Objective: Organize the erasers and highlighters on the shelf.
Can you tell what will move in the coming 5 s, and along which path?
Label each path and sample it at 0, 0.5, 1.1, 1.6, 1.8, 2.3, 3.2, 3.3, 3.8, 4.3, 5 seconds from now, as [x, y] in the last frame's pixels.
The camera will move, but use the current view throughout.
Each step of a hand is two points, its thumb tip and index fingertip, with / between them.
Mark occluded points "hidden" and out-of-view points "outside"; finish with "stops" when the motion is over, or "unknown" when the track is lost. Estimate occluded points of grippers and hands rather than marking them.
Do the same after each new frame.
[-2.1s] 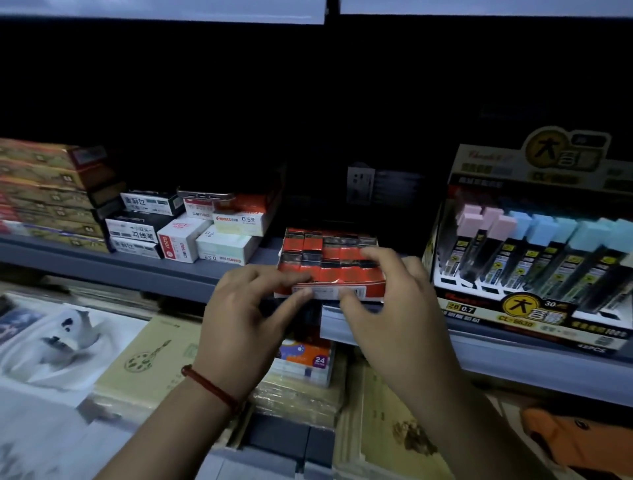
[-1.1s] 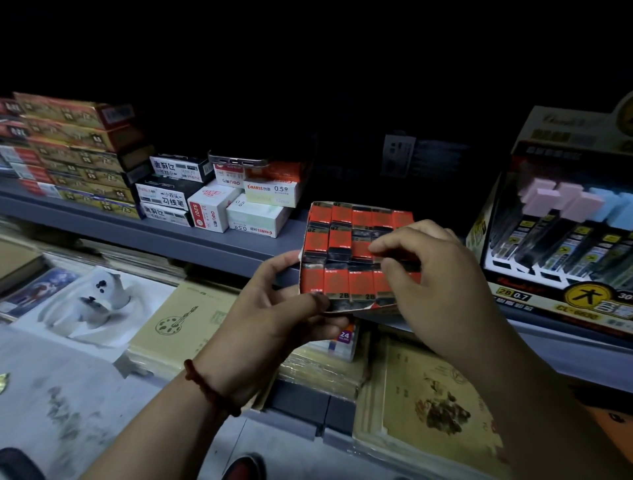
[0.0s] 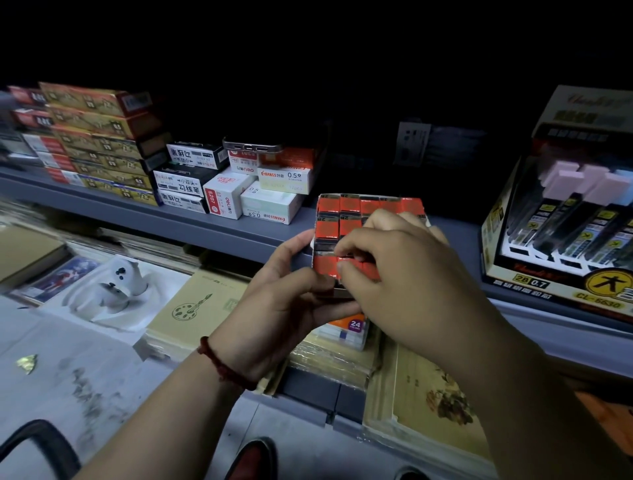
small eraser in red sleeve: [325, 263] [324, 261] [329, 265] [325, 253] [327, 245] [327, 252] [338, 239] [330, 249] [328, 258] stops
left hand: [333, 287]/[340, 234] [344, 306]/[344, 229] [344, 309]/[347, 236] [341, 298]/[352, 236] [341, 296]/[350, 238] [344, 288]/[348, 229] [312, 234]/[339, 230] [309, 233]/[340, 231] [330, 254]/[339, 232] [350, 270]/[339, 233] [346, 265]/[340, 235]
right hand: [340, 254]/[331, 254] [318, 259]/[311, 246] [325, 285]/[321, 254] [333, 237]/[329, 247] [335, 226]/[334, 239] [339, 222]/[349, 250] [354, 211]/[353, 229] [345, 218]/[344, 234] [333, 245]/[333, 253] [430, 213]/[412, 212] [368, 239]/[370, 222]

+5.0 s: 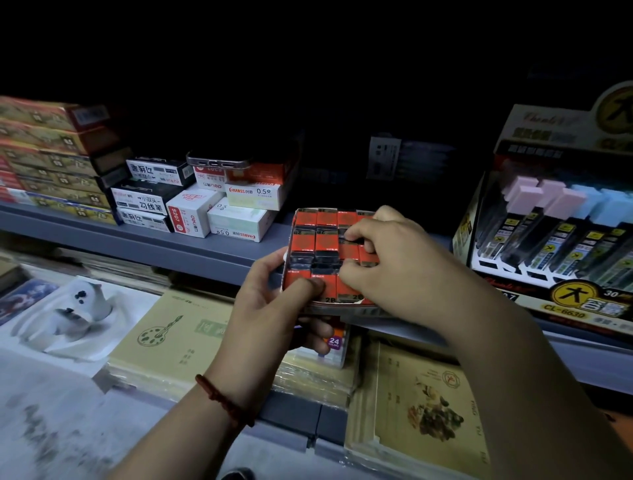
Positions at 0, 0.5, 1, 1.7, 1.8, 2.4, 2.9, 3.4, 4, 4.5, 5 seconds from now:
small eraser in red sleeve: [349, 249] [351, 249] [377, 231] [347, 250] stops
small eraser in red sleeve: hidden hidden hidden hidden hidden [394, 253] [393, 250] [395, 252] [399, 232] [397, 255] [396, 256]
left hand: [318, 284]/[311, 252] [317, 284]/[311, 253] [316, 282]/[310, 253] [319, 282]/[309, 255] [336, 282]/[312, 253] [355, 317]/[320, 247] [354, 317]/[320, 247] [355, 319]/[323, 249] stops
right hand: [340, 256]/[342, 238] [338, 263]/[346, 241] [372, 219]/[383, 218] [346, 243]/[363, 263] [348, 254]/[356, 255] [402, 241]/[391, 245] [392, 247]/[382, 240] [388, 249]/[391, 255] [410, 218]/[402, 212] [401, 241]/[414, 257] [398, 228]/[391, 196]

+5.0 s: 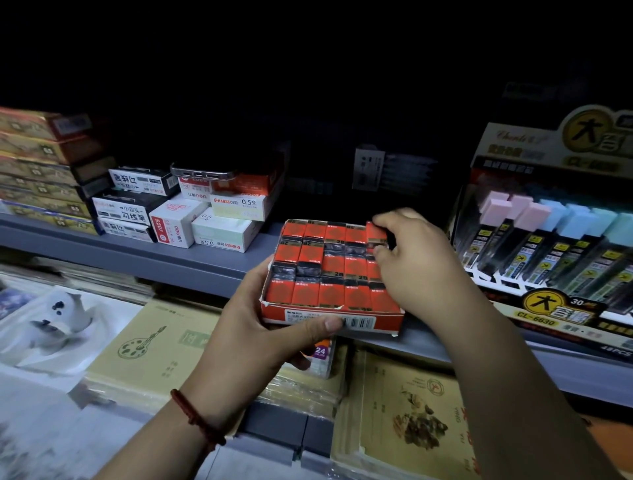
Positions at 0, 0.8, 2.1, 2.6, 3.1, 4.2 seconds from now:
small eraser in red sleeve: [355, 236] [354, 239] [362, 248] [355, 238] hidden hidden
small eraser in red sleeve: [311, 254] [310, 254] [309, 254] [311, 254] [319, 263] [330, 260]
left hand: [337, 330]/[309, 261] [337, 330]/[309, 258] [335, 327]/[311, 261] [342, 322]/[317, 258] [306, 289]/[297, 247] [308, 266]/[277, 238]
right hand: [381, 240]/[374, 207] [349, 245]/[343, 218] [366, 254]/[355, 232] [339, 246]/[332, 235] [309, 278]/[306, 254] [331, 269]/[329, 258]

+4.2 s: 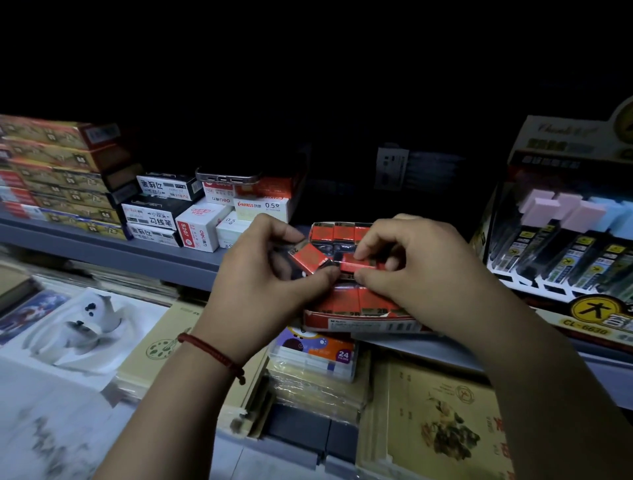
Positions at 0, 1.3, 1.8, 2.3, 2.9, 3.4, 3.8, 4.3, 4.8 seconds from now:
small eraser in red sleeve: [310, 258] [323, 247] [321, 253] stops
small eraser in red sleeve: [357, 264] [343, 260] stops
left hand: [335, 271]/[302, 242] [349, 283]/[324, 233] [317, 266]/[317, 250] [318, 255]/[311, 246] [320, 259]/[310, 238] [321, 259]/[308, 237] [320, 258]/[309, 237] [320, 259]/[315, 239] [321, 258]/[316, 240]
right hand: [357, 273]/[356, 262] [332, 225]/[334, 222] [330, 229]/[319, 225] [328, 244]/[321, 240] [321, 236]/[315, 220] [320, 221]/[323, 207] [330, 208]/[344, 217] [335, 211]/[335, 220] [340, 236]/[337, 222]

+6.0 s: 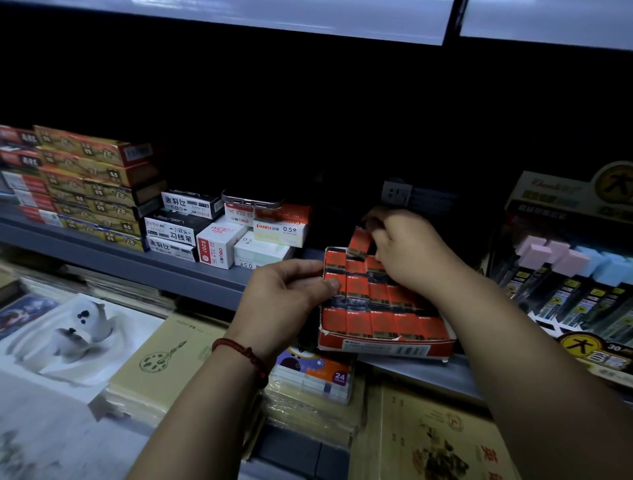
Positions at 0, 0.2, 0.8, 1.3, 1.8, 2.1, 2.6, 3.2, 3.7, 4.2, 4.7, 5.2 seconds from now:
red cardboard box of erasers: [384, 303] [384, 303] [384, 303] [386, 302] [391, 301] [389, 302] [382, 297] [388, 298] [388, 278] [384, 268] [402, 272] [402, 272]
small eraser in red sleeve: [334, 319] [334, 319] [334, 319] [332, 319] [332, 319] [330, 319] [324, 308] [333, 303] hidden hidden hidden hidden
small eraser in red sleeve: [359, 243] [358, 247] [356, 262] [358, 260] [361, 260] [360, 259] [360, 255] [366, 255] hidden hidden hidden hidden
left hand: [334, 283]/[331, 267] [334, 282]/[330, 267] [341, 294]/[338, 263] [334, 298]/[340, 266] [354, 305]/[342, 256] [347, 310]/[349, 263] [344, 297]/[333, 255] [326, 303]/[317, 282] [331, 289]/[335, 255] [354, 279]/[334, 238] [544, 316]/[535, 265] [520, 276]/[548, 234]
right hand: [373, 226]/[367, 229] [373, 226]/[365, 226] [359, 253]/[361, 243] [357, 294]/[359, 276] [408, 272]/[415, 232] [406, 272]/[415, 236] [404, 267]/[408, 250] [410, 291]/[421, 262] [395, 284]/[409, 253] [393, 276]/[410, 239] [559, 347]/[550, 308] [559, 301]/[587, 235]

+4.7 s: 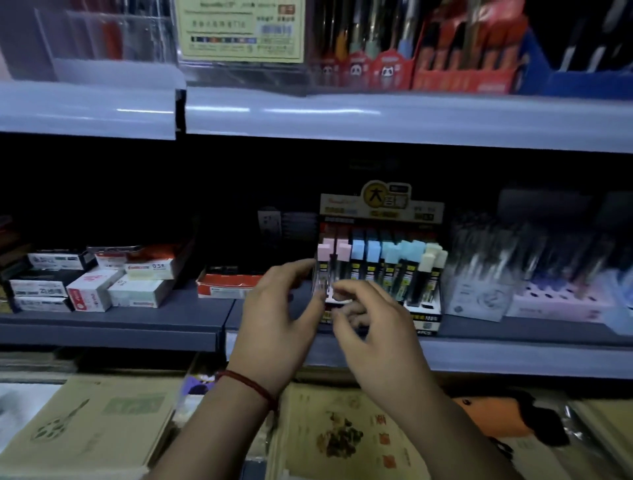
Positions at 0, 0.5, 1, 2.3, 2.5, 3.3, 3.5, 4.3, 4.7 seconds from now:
pencil lead case with pink cap: [342, 267] [342, 267] [342, 267] [345, 258] [344, 258] [343, 259] [344, 259] [344, 257] [346, 242]
left hand: [321, 290]/[314, 258] [320, 267]/[329, 235] [306, 269]/[323, 235] [324, 248]/[329, 237] [333, 254]/[331, 240] [334, 247]/[329, 238] [333, 250]/[331, 239] [309, 259]/[327, 237] [349, 271]/[338, 257]
right hand: [332, 309]/[325, 285] [340, 279]/[346, 232] [348, 270]/[344, 234] [356, 229]/[349, 235] [356, 229]/[350, 237] [357, 230]/[350, 237] [355, 229]/[349, 238] [357, 226]/[352, 232] [359, 212]/[357, 216]

